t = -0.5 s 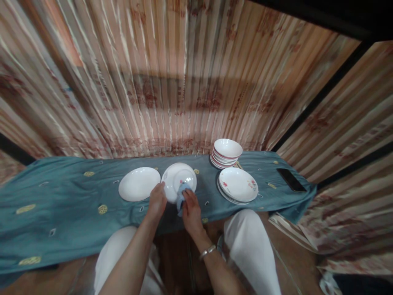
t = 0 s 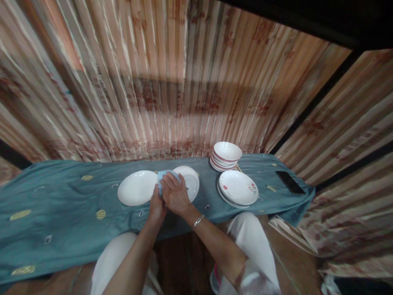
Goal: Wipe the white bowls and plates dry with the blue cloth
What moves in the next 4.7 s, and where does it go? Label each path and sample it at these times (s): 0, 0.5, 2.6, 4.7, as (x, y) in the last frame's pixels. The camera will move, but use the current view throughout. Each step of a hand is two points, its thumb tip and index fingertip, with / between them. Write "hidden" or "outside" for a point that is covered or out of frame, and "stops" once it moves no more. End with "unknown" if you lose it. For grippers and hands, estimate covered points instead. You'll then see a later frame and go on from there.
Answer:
light blue cloth: (167, 179) (179, 172) hidden (173, 189)
left hand: (158, 183)/(163, 183) (169, 182)/(170, 184) (162, 182)/(162, 184) (164, 186)/(166, 186)
right hand: (161, 189)/(159, 181) (178, 171)/(176, 167) unknown

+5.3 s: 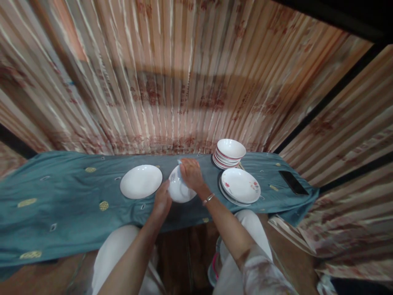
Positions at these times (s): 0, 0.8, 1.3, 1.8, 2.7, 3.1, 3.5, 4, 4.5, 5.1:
white plate with floral pattern: (183, 184) (182, 182) (185, 182) (188, 185) (191, 194) stops
light blue cloth: (182, 170) (193, 178) (190, 190) (186, 205) (199, 225) (198, 222) (209, 215) (200, 189) (185, 183) (183, 204)
left hand: (170, 179)/(174, 181) (168, 177)/(170, 176) (181, 186)/(178, 187) (190, 193)/(186, 196) (193, 215)/(192, 201) (176, 195)/(177, 194) (174, 196)/(176, 195) (178, 198)/(173, 187) (178, 197)/(173, 186) (176, 201)/(172, 187)
right hand: (181, 165)/(178, 162) (197, 175)/(196, 171) unknown

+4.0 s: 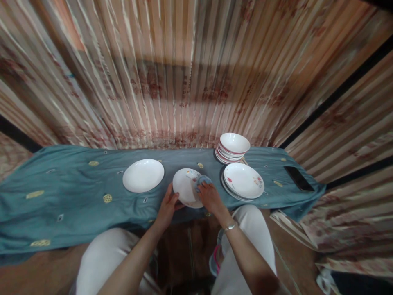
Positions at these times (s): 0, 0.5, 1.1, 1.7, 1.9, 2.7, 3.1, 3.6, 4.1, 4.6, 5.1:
white plate with floral pattern: (190, 188) (190, 188) (191, 188) (191, 188) (191, 189) (195, 190) (205, 189) (244, 183) (247, 179) (243, 180) (243, 178)
light blue cloth: (202, 184) (187, 178) (185, 198) (194, 175) (187, 176) (197, 199) (242, 212) (255, 215) (260, 207) stops
left hand: (179, 192)/(174, 181) (179, 191)/(175, 180) (178, 195)/(174, 182) (181, 195)/(176, 181) (181, 195)/(176, 181) (183, 197)/(177, 183) (191, 196)/(186, 183) (230, 188)/(221, 176) (231, 183)/(227, 175) (228, 184)/(222, 175) (226, 184)/(218, 176)
right hand: (199, 191)/(196, 190) (184, 177)/(181, 172) (191, 205)/(184, 204) (193, 183)/(187, 175) (185, 185)/(178, 177) (201, 208)/(193, 205) (248, 207)/(241, 207) (260, 196)/(255, 187) (260, 189)/(255, 185) (260, 189)/(260, 181) (259, 188)/(258, 180)

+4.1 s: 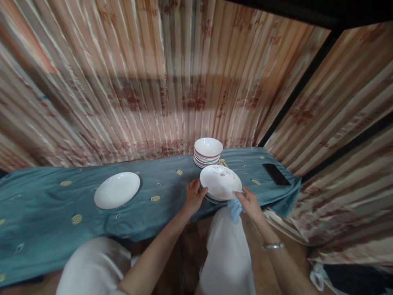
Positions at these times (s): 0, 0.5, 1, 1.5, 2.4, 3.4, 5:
plain white plate: (117, 190) (117, 190) (117, 190) (117, 190) (118, 191) (158, 198) hidden
light blue cloth: (235, 209) (235, 209) (236, 207) (246, 245) hidden (166, 199) (155, 184)
left hand: (206, 188)/(204, 180) (205, 189)/(201, 181) (203, 189)/(197, 181) (163, 195)/(165, 193) (120, 205)/(121, 200) (147, 207)/(147, 203) unknown
right hand: (233, 191)/(231, 187) (234, 191)/(237, 182) (232, 190)/(235, 181) (238, 216)/(230, 207) unknown

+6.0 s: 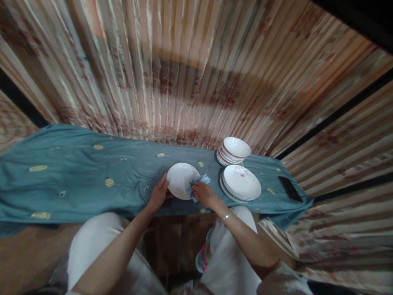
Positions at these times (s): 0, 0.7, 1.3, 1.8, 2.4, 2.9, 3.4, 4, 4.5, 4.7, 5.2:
light blue cloth: (197, 185) (177, 181) (191, 175) (191, 189) (172, 177) (177, 170) (192, 170) (203, 178) (186, 199) (178, 194) (177, 180)
right hand: (193, 192)/(189, 190) (177, 186)/(172, 182) (188, 182)/(183, 179) (191, 194)/(188, 195) (171, 184)/(163, 175) (179, 169)/(175, 165) (194, 170)/(193, 171) (202, 184)/(200, 186) (187, 200)/(183, 199) (179, 197)/(172, 193) (175, 186)/(169, 179)

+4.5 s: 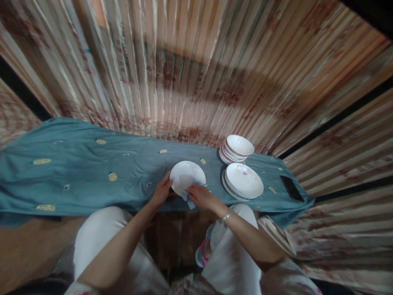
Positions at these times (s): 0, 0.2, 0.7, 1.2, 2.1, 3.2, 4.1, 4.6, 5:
light blue cloth: (189, 195) (180, 190) (179, 176) (193, 171) (183, 187) (171, 175) (202, 181) (199, 169) (187, 164)
left hand: (175, 179)/(172, 170) (176, 179)/(172, 171) (173, 178)/(172, 171) (173, 179)/(172, 171) (170, 173)/(173, 170) (163, 171)/(173, 174) (174, 178)/(171, 170) stops
right hand: (189, 197)/(185, 195) (182, 193)/(175, 189) (178, 182)/(171, 175) (186, 176)/(183, 172) (183, 189)/(179, 184) (170, 176)/(168, 173) (199, 190)/(196, 192) (198, 171)/(194, 170) (186, 168)/(182, 166)

